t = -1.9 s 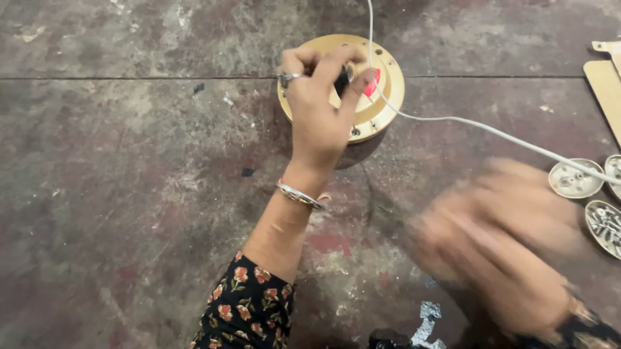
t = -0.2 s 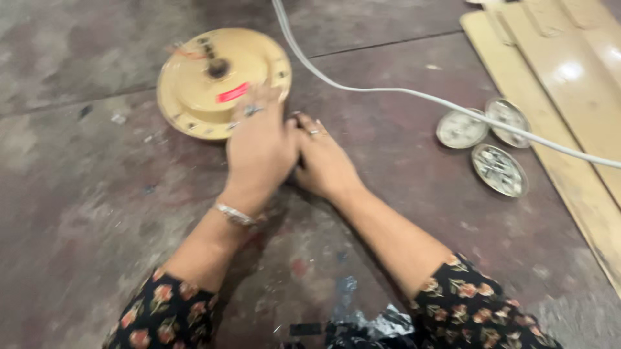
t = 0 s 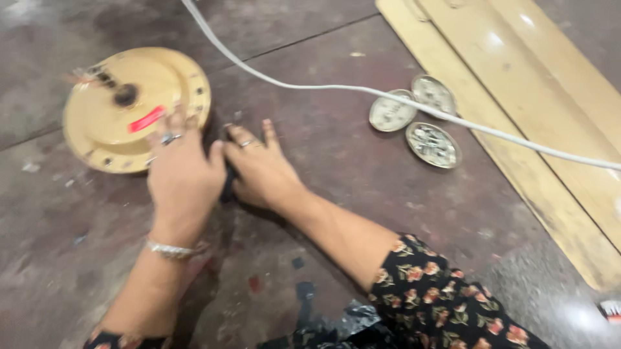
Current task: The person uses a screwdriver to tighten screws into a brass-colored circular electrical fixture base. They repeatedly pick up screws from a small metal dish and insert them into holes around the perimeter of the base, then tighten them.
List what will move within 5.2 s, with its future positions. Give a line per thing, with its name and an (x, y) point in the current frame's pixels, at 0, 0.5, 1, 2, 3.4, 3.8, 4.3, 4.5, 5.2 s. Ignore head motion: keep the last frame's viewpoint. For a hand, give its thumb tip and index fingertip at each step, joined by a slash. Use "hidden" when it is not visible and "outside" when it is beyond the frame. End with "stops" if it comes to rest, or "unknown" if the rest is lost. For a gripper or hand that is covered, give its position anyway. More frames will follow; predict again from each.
black-handled screwdriver: (227, 174) (233, 161) (238, 165) (244, 162) (229, 163) (223, 180) (218, 182) (215, 180) (214, 185)
small metal screw: hidden hidden hidden hidden (48, 171) (26, 180) (77, 187) (88, 179) (85, 190)
left hand: (220, 143)/(191, 110) (396, 113)/(405, 103) (426, 116)/(431, 110) (452, 118)/(461, 113) (124, 148)/(114, 138) (112, 156)/(106, 146) (160, 160)/(148, 158) (167, 159)/(158, 159) (183, 169)/(145, 137)
right hand: (239, 176)/(226, 144) (229, 170)/(231, 150) (240, 170)/(235, 151) (237, 164)/(238, 135) (216, 166)/(222, 146) (211, 181)/(218, 157) (205, 182)/(213, 157) (205, 181)/(212, 159) (201, 183)/(204, 162)

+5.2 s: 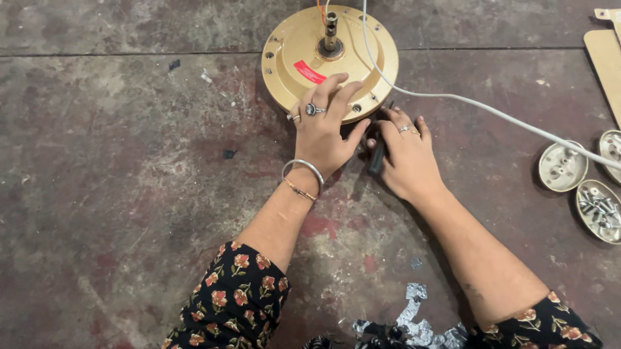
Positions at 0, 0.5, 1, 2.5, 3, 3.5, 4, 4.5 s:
round brass-colored fan motor base: (330, 64) (330, 68) (345, 73) (333, 63) stops
black-handled screwdriver: (380, 146) (394, 147) (400, 118) (366, 71) (366, 72) (372, 71) (377, 72) (346, 64)
left hand: (365, 124)/(359, 85) (367, 123)/(353, 70) (308, 86)/(276, 69) (349, 131)/(332, 82) (348, 131)/(333, 81) (347, 133)/(333, 82) (363, 114)/(350, 64) (356, 62)/(324, 11)
right hand: (371, 141)/(378, 124) (381, 138)/(389, 127) (381, 108)/(385, 109) (365, 81)/(363, 51) (360, 85)/(361, 50) (352, 84)/(392, 29) (382, 65)/(392, 25) outside/(412, 336)

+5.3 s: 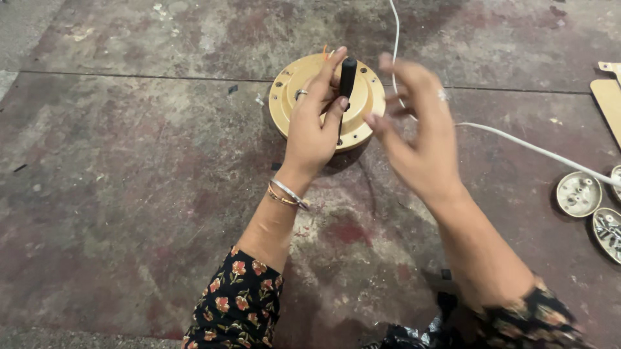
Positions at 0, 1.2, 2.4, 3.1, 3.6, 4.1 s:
left hand: (343, 104)/(337, 58) (347, 122)/(340, 91) (349, 133)/(331, 90) (353, 135)/(333, 91) (356, 138)/(331, 94) (357, 137)/(323, 95)
right hand: (372, 127)/(381, 87) (351, 93)/(344, 62) (352, 81)/(350, 59) (364, 87)/(354, 51) (357, 81)/(358, 55) (354, 74)/(348, 53)

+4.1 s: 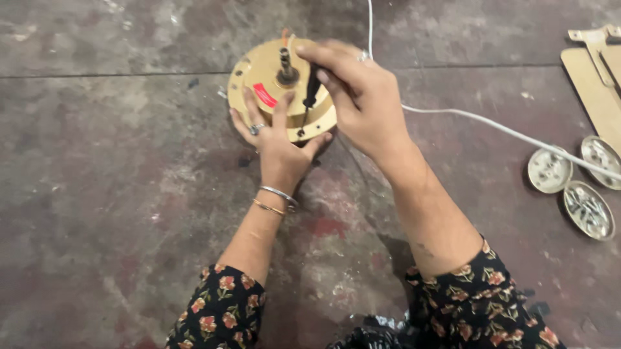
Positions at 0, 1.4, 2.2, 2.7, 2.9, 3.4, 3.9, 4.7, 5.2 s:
left hand: (332, 133)/(292, 91) (316, 92)/(308, 73) (317, 112)/(311, 89) (317, 107)/(314, 81) (314, 103)/(313, 75) (313, 110)/(310, 77) (319, 115)/(311, 81) (312, 111)/(307, 76) (311, 109)/(307, 77)
right hand: (319, 71)/(309, 49) (316, 82)/(317, 58) (302, 97)/(326, 75) (311, 95)/(329, 64) (315, 90)/(318, 62) (309, 88)/(316, 61) (316, 85)/(323, 63) (315, 99)/(321, 76) (316, 101)/(317, 75)

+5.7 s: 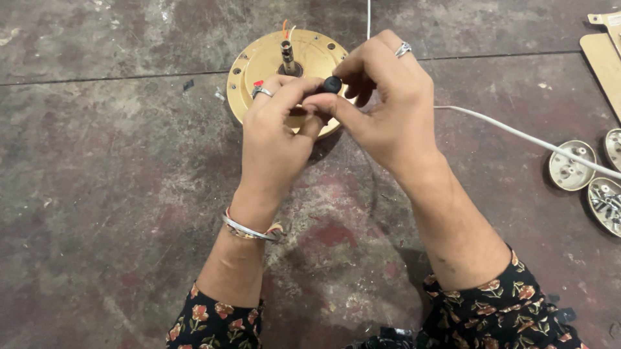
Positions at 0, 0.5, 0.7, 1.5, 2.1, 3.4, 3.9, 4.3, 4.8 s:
black-handled screwdriver: (324, 99) (316, 100) (321, 99) (324, 97) (322, 98) (315, 99) (310, 100) (316, 101) (312, 104)
left hand: (319, 112)/(321, 78) (318, 116)/(315, 80) (328, 112)/(319, 83) (323, 102)/(319, 77) (325, 110)/(316, 81) (320, 107)/(316, 76) (322, 106)/(309, 82) (320, 108)/(307, 68) (320, 115)/(314, 69)
right hand: (317, 98)/(342, 72) (315, 110)/(324, 78) (328, 97)/(322, 74) (331, 97)/(328, 69) (318, 89)/(333, 61) (310, 91)/(318, 69) (305, 92)/(319, 71) (310, 86)/(325, 67) (306, 99)/(323, 69)

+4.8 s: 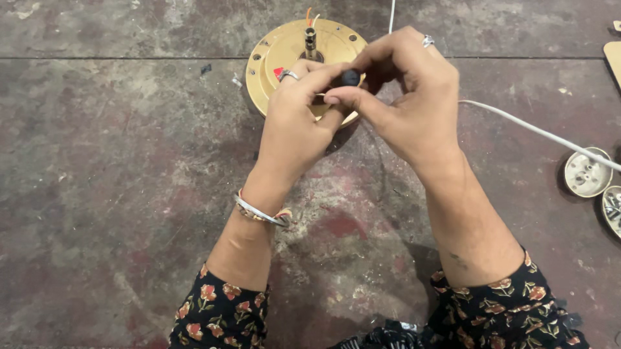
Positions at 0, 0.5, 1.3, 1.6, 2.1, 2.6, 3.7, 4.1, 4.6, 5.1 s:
black-handled screwdriver: (342, 92) (344, 89) (344, 86) (345, 89) (349, 87) (345, 86) (345, 94) (354, 93) (354, 97) (346, 87)
left hand: (347, 104)/(346, 58) (346, 99)/(343, 67) (346, 97)/(345, 67) (349, 95)/(334, 51) (348, 93)/(323, 43) (348, 87)/(346, 56) (347, 112)/(344, 57) (346, 99)/(339, 52) (319, 96)/(324, 65) (320, 130)/(321, 76)
right hand: (337, 86)/(358, 56) (344, 90)/(354, 62) (350, 86)/(354, 60) (347, 87)/(355, 56) (346, 88)/(361, 58) (351, 82)/(361, 54) (343, 87)/(359, 66) (358, 92)/(345, 64) (354, 90)/(356, 56) (348, 79)/(351, 39)

